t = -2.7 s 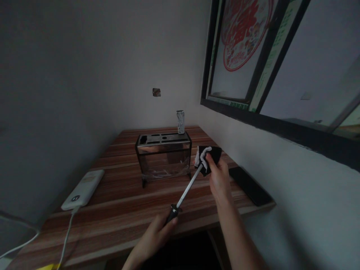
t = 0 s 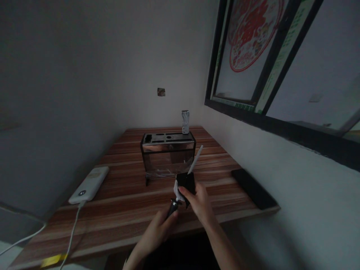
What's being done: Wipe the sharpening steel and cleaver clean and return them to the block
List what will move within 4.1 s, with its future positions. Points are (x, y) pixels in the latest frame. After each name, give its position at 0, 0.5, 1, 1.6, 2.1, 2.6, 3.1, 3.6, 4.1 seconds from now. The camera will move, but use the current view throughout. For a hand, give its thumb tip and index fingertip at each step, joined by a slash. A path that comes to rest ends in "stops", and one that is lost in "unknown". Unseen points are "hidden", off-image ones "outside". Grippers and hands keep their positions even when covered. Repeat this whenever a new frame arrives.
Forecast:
sharpening steel with black handle: (183, 189) (185, 188) (191, 191) (192, 193) (184, 190) (183, 189) (189, 190) (194, 192) (194, 192)
black and white cloth: (184, 186) (183, 193) (207, 171) (219, 160) (188, 186) (182, 193) (195, 182) (219, 161) (234, 151)
left hand: (178, 211)/(179, 215) (179, 213)/(182, 213) (181, 217)/(181, 221) (180, 219)/(182, 217) (179, 213)/(178, 219) (178, 213)/(180, 214) (180, 215)/(182, 217) (180, 218)/(182, 218) (182, 219)/(180, 222)
right hand: (179, 187)/(179, 184) (178, 193)/(178, 190) (203, 170)/(200, 171) (219, 155)/(214, 156) (183, 184)/(183, 186) (175, 199)/(175, 192) (190, 184)/(190, 182) (216, 159)/(214, 159) (231, 147)/(228, 146)

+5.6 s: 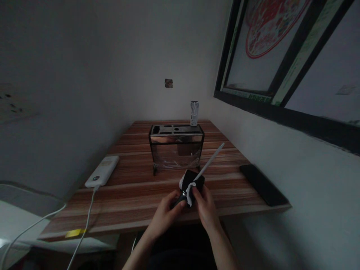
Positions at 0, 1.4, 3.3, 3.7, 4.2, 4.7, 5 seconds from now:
black and white cloth: (191, 184) (194, 185) (200, 172) (187, 184) (190, 185) (206, 170) (216, 159)
left hand: (185, 201)/(185, 201) (185, 203)/(185, 200) (186, 203)/(184, 200) (184, 200)/(186, 193) (185, 202)/(187, 196) (184, 204)/(181, 194) (184, 204)/(182, 196)
right hand: (192, 187)/(190, 181) (190, 182)/(188, 179) (197, 170)/(194, 170) (181, 186)/(181, 181) (184, 186)/(185, 179) (202, 167)/(200, 169) (213, 155)/(212, 157)

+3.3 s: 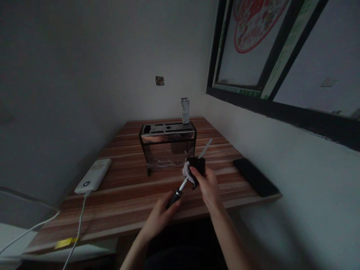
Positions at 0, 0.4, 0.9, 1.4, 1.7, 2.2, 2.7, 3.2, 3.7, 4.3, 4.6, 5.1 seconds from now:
sharpening steel with black handle: (187, 178) (185, 176) (187, 177) (189, 178) (190, 179) (192, 180) (192, 180) (186, 177) (186, 177) (192, 181) (193, 183) (194, 183)
black and white cloth: (194, 170) (182, 183) (184, 183) (199, 167) (209, 156) (219, 147) (217, 149) (191, 171) (184, 184) (191, 185) (201, 176) (216, 162)
left hand: (181, 201)/(180, 199) (179, 199)/(182, 191) (180, 201)/(182, 194) (180, 203)/(176, 193) (179, 203)/(178, 194) (181, 204)/(181, 198) (181, 204)/(183, 198) (180, 200)/(179, 192) (179, 201)/(182, 191) (182, 203)/(185, 200) (183, 204)/(182, 205) (182, 206)/(183, 204)
right hand: (190, 167)/(188, 168) (175, 184)/(175, 179) (178, 185)/(179, 178) (195, 164)/(194, 166) (206, 152)/(205, 153) (219, 141)/(216, 142) (218, 145)/(214, 146) (188, 168)/(185, 168) (177, 186)/(178, 178) (186, 184)/(187, 179) (196, 173)/(195, 173) (214, 157)/(211, 158)

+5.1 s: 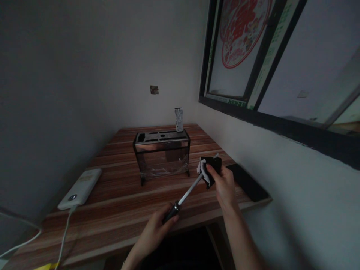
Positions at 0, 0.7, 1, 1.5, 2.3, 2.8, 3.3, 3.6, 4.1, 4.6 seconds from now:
sharpening steel with black handle: (189, 191) (191, 192) (188, 192) (184, 189) (183, 188) (186, 188) (189, 189) (189, 190) (189, 191) (181, 185)
black and white cloth: (209, 169) (220, 160) (215, 161) (194, 177) (181, 195) (190, 187) (210, 165) (215, 160) (214, 161) (183, 188)
left hand: (176, 216)/(178, 214) (177, 218)/(179, 214) (177, 217)/(179, 209) (175, 213)/(176, 206) (176, 212)/(179, 204) (177, 212)/(179, 209) (177, 214)/(178, 212) (177, 215)/(178, 209) (178, 216)/(179, 213) (174, 211)/(176, 202)
right hand: (207, 164)/(205, 165) (221, 154)/(217, 154) (217, 157)/(213, 156) (190, 174)/(188, 174) (173, 197)/(176, 190) (185, 186)/(184, 183) (206, 161)/(206, 161) (213, 154)/(213, 154) (215, 156)/(213, 155) (179, 184)/(179, 184)

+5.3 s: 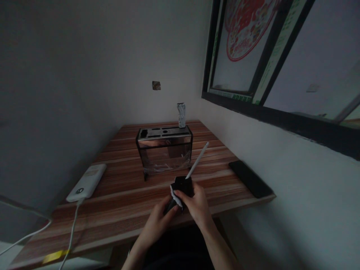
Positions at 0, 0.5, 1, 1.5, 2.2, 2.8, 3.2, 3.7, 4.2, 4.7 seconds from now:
black and white cloth: (182, 189) (194, 178) (212, 158) (221, 152) (192, 173) (182, 189) (186, 189) (199, 173) (213, 155) (214, 152)
right hand: (175, 190)/(177, 183) (188, 176)/(189, 174) (209, 153)/(207, 155) (219, 145)/(217, 147) (187, 171)/(187, 171) (175, 190)/(177, 181) (180, 187)/(182, 182) (194, 170)/(194, 170) (210, 151)/(208, 150) (212, 148)/(210, 148)

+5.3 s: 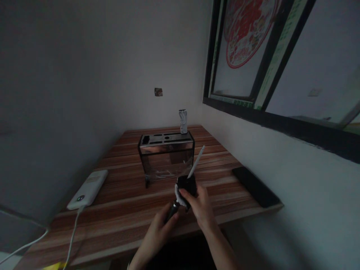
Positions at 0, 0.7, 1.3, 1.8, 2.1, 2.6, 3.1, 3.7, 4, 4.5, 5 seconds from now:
sharpening steel with black handle: (183, 188) (186, 187) (191, 191) (192, 192) (191, 191) (183, 188) (190, 190) (196, 197) (198, 196) (192, 194) (185, 188)
black and white cloth: (186, 189) (185, 195) (210, 169) (219, 160) (216, 162) (182, 194) (189, 198) (221, 173) (229, 167) (210, 175) (183, 197)
left hand: (177, 213)/(177, 203) (179, 214)/(181, 206) (181, 218)/(182, 209) (180, 220)/(179, 208) (180, 219)/(181, 209) (178, 213)/(180, 204) (182, 216)/(184, 210) (183, 221)/(184, 215) (183, 222)/(184, 220) (180, 220)/(182, 210) (178, 215)/(181, 204)
right hand: (180, 189)/(181, 183) (180, 194)/(181, 187) (205, 165)/(204, 166) (218, 154)/(216, 155) (214, 158)/(211, 158) (177, 193)/(179, 187) (183, 196)/(185, 190) (218, 169)/(216, 168) (228, 161)/(226, 161) (208, 171)/(206, 171) (176, 198)/(179, 188)

